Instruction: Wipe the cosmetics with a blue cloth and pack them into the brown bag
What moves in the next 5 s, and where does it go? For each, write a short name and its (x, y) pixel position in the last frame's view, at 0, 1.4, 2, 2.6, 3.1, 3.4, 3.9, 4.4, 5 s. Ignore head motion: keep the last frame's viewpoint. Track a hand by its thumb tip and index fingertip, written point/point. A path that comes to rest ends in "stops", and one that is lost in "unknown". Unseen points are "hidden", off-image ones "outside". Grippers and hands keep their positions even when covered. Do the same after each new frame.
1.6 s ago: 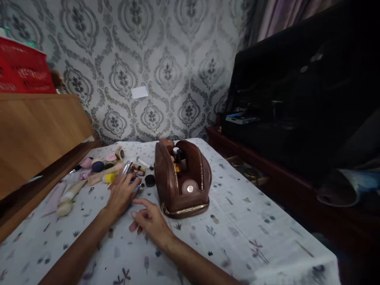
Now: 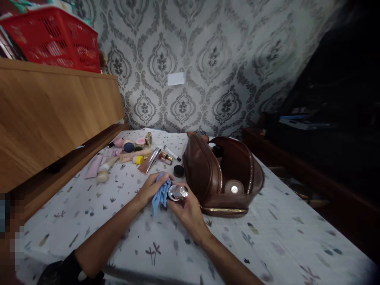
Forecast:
blue cloth: (161, 195) (155, 185) (155, 188) (160, 195) (154, 210) (156, 209) (157, 206) (155, 202) (155, 204)
dark bottle with silver cap: (176, 193) (172, 187) (173, 189) (177, 192) (173, 203) (175, 202) (174, 194) (170, 194) (169, 193)
left hand: (170, 174)/(173, 181) (161, 170)/(160, 173) (164, 171)/(162, 177) (167, 177)/(172, 176) (171, 189)/(180, 188) (172, 191)/(180, 188) (174, 189)/(179, 186) (169, 183)/(174, 182) (170, 183)/(175, 184)
right hand: (167, 199)/(170, 190) (174, 191)/(176, 191) (166, 197)/(171, 183) (171, 189)/(171, 188) (165, 203)/(168, 207) (164, 206)/(171, 208) (165, 204)/(167, 193) (166, 194)/(168, 194) (172, 190)/(167, 198)

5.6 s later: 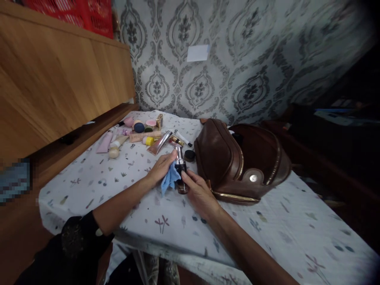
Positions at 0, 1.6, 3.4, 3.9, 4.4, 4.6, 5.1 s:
blue cloth: (170, 177) hidden (170, 178) (176, 167) (181, 155) (210, 143) (227, 161)
dark bottle with silver cap: (180, 172) hidden (187, 162) (180, 167) (225, 147) (269, 130) (274, 136)
right hand: (180, 171)/(176, 173) (188, 160)/(183, 154) (191, 157)/(193, 165) (177, 171)/(176, 164) (229, 151)/(227, 140) (280, 130)/(279, 114) (279, 129)/(287, 125)

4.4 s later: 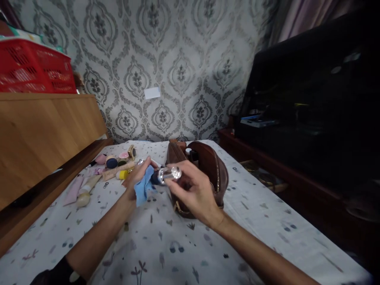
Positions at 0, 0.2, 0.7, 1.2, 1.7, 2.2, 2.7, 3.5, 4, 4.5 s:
blue cloth: (144, 186) (162, 170) (177, 182) (171, 188) (171, 189) (170, 189) (170, 190) stops
dark bottle with silver cap: (164, 175) (184, 158) (201, 155) (196, 160) (194, 159) stops
left hand: (151, 156)/(155, 167) (168, 142)/(170, 155) (184, 155)/(187, 165) (178, 162)/(184, 168) stops
right hand: (167, 178)/(165, 169) (187, 159)/(188, 145) (201, 150)/(205, 146) (199, 157)/(194, 152) (197, 156)/(192, 152) (195, 159)/(192, 152) (199, 153)/(193, 151) (198, 151)/(194, 151) (196, 151)/(193, 153) (197, 153)/(192, 154)

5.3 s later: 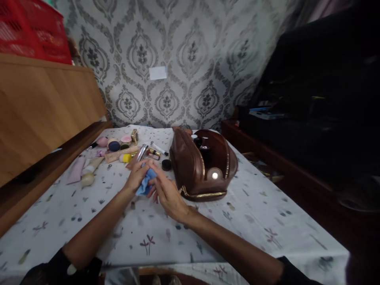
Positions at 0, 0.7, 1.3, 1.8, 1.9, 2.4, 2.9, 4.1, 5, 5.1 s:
blue cloth: (145, 183) (142, 184) (142, 189) (142, 191) (142, 191) (139, 185) (126, 176) (123, 173) (125, 148) (126, 148)
left hand: (155, 160)/(155, 167) (150, 166)/(150, 172) (152, 179)/(155, 177) (154, 181)/(155, 179) (155, 180)/(153, 180) (146, 167)/(146, 170) (130, 159)/(134, 154) (123, 159)/(128, 155) (131, 138)/(129, 139) (132, 138)/(128, 139)
right hand: (152, 181)/(145, 164) (147, 185)/(154, 162) (150, 187)/(154, 163) (149, 186)/(152, 165) (148, 188)/(151, 166) (147, 183)/(146, 169) (144, 184)/(138, 179) (145, 185)/(140, 185) stops

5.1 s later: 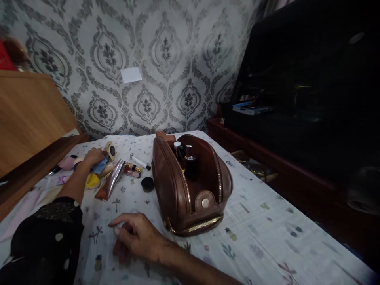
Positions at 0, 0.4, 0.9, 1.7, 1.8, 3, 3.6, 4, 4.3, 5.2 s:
blue cloth: (100, 165) (98, 165) (90, 176) (102, 190) (96, 197) (93, 243) (112, 232) (106, 233) (117, 213) (114, 225)
round pink compact: (99, 154) (100, 152) (94, 161) (107, 176) (106, 177) (116, 223) (123, 222) (120, 224) (122, 216) (125, 220)
left hand: (106, 153)/(102, 155) (100, 153)/(98, 149) (93, 163)/(95, 158) (106, 176)/(103, 169) (103, 181)/(102, 176) (106, 209)/(108, 212) (123, 242)/(120, 204) (112, 223)/(121, 208) (116, 202)/(121, 195) (116, 221)/(124, 217)
right hand: (107, 230)/(105, 228) (108, 231)/(104, 230) (105, 232)/(104, 234) (107, 234)/(103, 238) (108, 235)/(102, 238) (126, 209)/(121, 206) (127, 208)/(119, 212) (125, 213)/(119, 208) (116, 230)/(117, 203) (116, 237)/(118, 210)

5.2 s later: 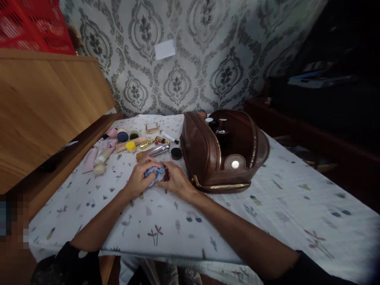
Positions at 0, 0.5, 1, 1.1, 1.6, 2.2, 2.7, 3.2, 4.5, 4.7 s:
blue cloth: (154, 173) (144, 174) (143, 166) (142, 165) (152, 173) (151, 173) (142, 164) (146, 167) (143, 166) (143, 167)
round pink compact: (161, 173) (157, 173) (154, 174) (153, 174) (158, 175) (161, 170) (154, 169) (160, 169) (158, 170) (156, 169)
left hand: (156, 171)/(161, 170) (146, 170)/(149, 175) (143, 161)/(148, 160) (144, 160)/(147, 158) (155, 169)/(160, 167) (162, 182)/(162, 163) (151, 163)/(151, 156) (156, 167)/(156, 159) (151, 163)/(154, 159) (149, 163)/(155, 158)
right hand: (154, 184)/(155, 167) (155, 184)/(156, 166) (155, 185)/(154, 164) (154, 185)/(153, 164) (153, 186)/(153, 166) (153, 175)/(156, 164) (158, 168)/(159, 164) (158, 170)/(165, 168) (160, 180)/(154, 167) (159, 180)/(156, 173)

